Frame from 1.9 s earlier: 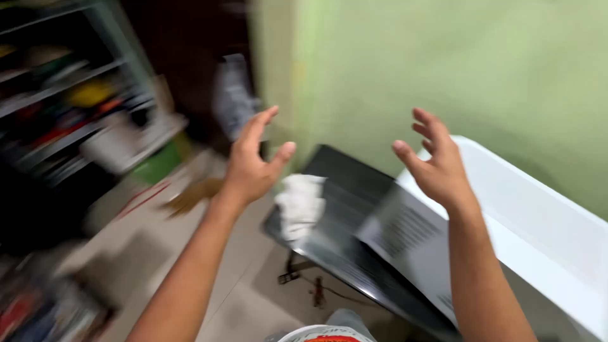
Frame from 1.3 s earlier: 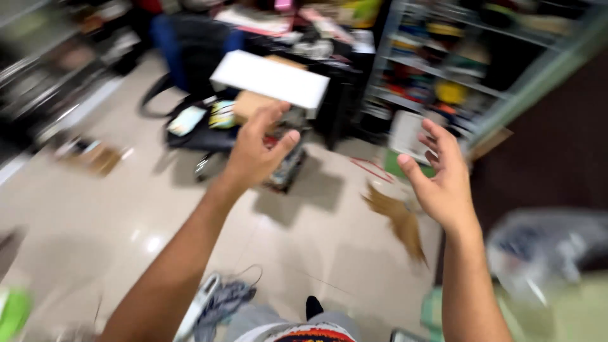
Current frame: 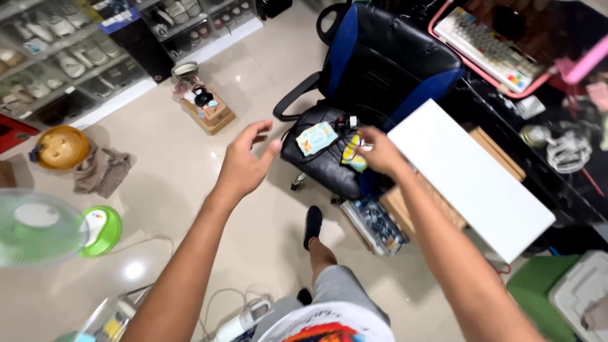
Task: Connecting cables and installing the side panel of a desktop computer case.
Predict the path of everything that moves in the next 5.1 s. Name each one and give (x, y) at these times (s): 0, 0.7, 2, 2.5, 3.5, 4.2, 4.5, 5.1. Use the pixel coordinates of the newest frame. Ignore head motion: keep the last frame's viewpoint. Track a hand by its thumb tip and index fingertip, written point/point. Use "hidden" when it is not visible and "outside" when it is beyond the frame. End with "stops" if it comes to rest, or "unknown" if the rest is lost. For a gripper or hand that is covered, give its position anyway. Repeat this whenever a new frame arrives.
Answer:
dark braided cable with red plug: (331, 133) (339, 135) (251, 128) (286, 142) (230, 170) (246, 171) (431, 158) outside
left hand: (279, 145)/(271, 125) (278, 126)/(271, 118) (128, 72)/(132, 71) (303, 139)/(303, 147) (234, 173)/(230, 170) (256, 184)/(259, 187) (422, 188)/(419, 190) outside
right hand: (354, 149)/(362, 130) (347, 151)/(349, 145) (404, 150)/(406, 161) (318, 185)/(314, 194) (316, 241)/(326, 231) (330, 209)/(333, 203) (438, 176)/(429, 168) outside

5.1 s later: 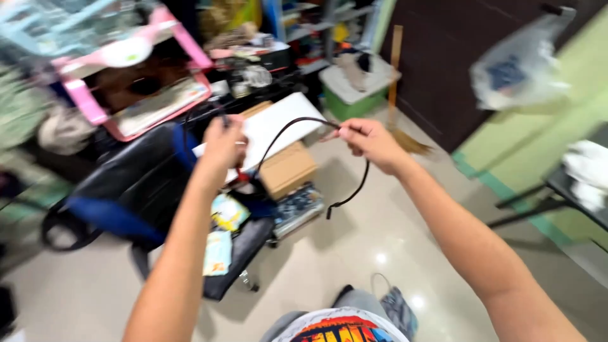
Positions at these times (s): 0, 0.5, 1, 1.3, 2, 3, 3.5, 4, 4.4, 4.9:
dark braided cable with red plug: (290, 123) (487, 121) outside outside outside outside hidden outside outside outside
left hand: (240, 119)/(237, 124) (343, 92)/(349, 91) (542, 79)/(550, 80) outside outside outside outside outside outside outside
right hand: (341, 132)/(335, 138) (602, 140)/(582, 143) outside outside outside outside outside outside outside outside

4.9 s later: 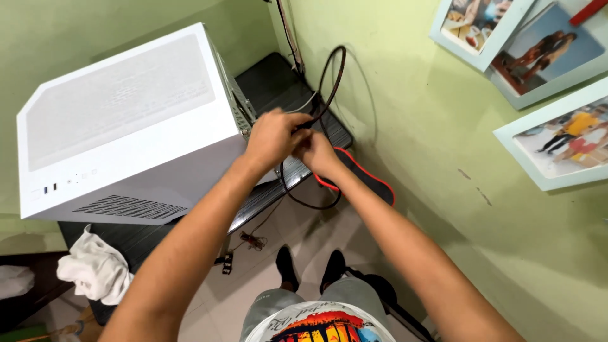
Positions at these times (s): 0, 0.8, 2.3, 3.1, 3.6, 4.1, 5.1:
dark braided cable with red plug: (318, 114) (308, 128) (310, 117) (304, 117) (303, 119) (305, 121) hidden
left hand: (305, 132)/(308, 117) (235, 107)/(216, 72) (241, 101)/(232, 68) (239, 103)/(231, 72) (242, 109)/(232, 82) (247, 111)/(235, 83) outside
right hand: (288, 152)/(289, 137) (281, 136)/(278, 130) (279, 115)/(275, 112) (275, 115)/(270, 115) (273, 117)/(270, 118) (275, 120)/(271, 122) (95, 210)/(94, 182)

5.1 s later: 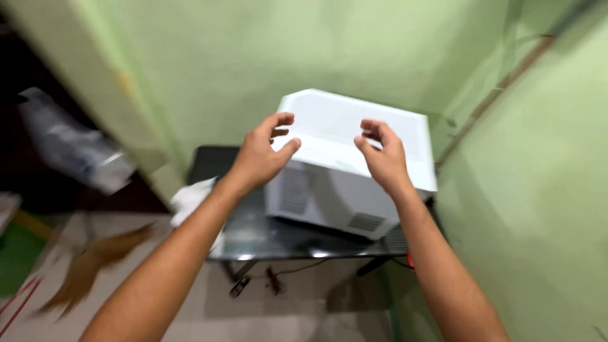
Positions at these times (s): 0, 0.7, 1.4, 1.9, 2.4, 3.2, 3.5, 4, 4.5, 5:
left hand: (298, 141)/(292, 118) outside unknown
right hand: (358, 139)/(363, 125) outside unknown

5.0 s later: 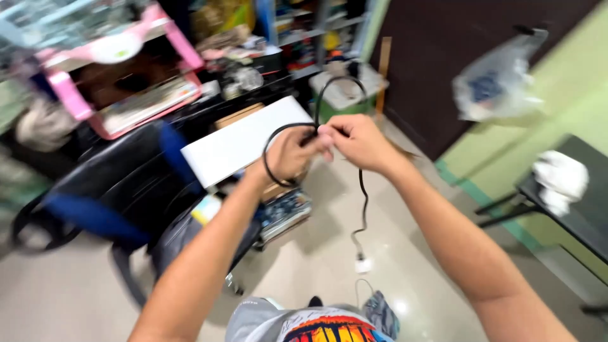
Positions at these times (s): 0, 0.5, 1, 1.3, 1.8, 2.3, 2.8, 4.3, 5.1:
black power cord with white plug: (323, 128) (411, 69) (534, 181) outside outside outside outside outside outside
left hand: (330, 138)/(324, 151) outside/(374, 18) (544, 189)/(523, 200) outside outside outside outside outside outside
right hand: (323, 129)/(326, 143) (475, 192)/(473, 209) (523, 196)/(514, 204) (598, 270)/(591, 278) outside outside outside outside outside

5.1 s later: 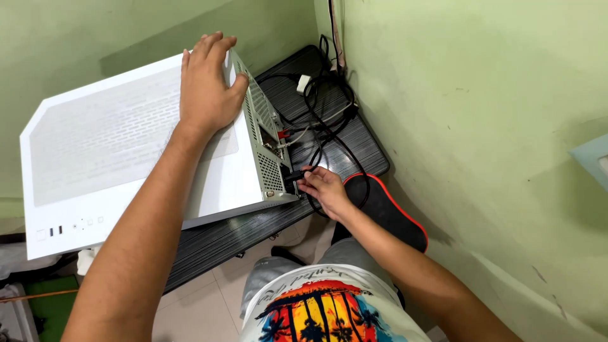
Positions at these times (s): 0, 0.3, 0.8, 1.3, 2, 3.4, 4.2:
black wood-grain table: (233, 228) (233, 228) (233, 228) (233, 228) (233, 228) (233, 228) (229, 246)
left hand: (240, 77)/(231, 39) (240, 74)/(231, 35) (244, 77)/(235, 39) (243, 76)/(233, 39) (246, 81)/(240, 49) (74, 121)/(61, 96) (161, 288)/(175, 293)
right hand: (308, 174)/(302, 171) (306, 178)/(301, 173) (300, 178)/(296, 175) (299, 180)/(296, 176) (300, 179)/(297, 177) (328, 184)/(329, 179) (319, 215)/(313, 223)

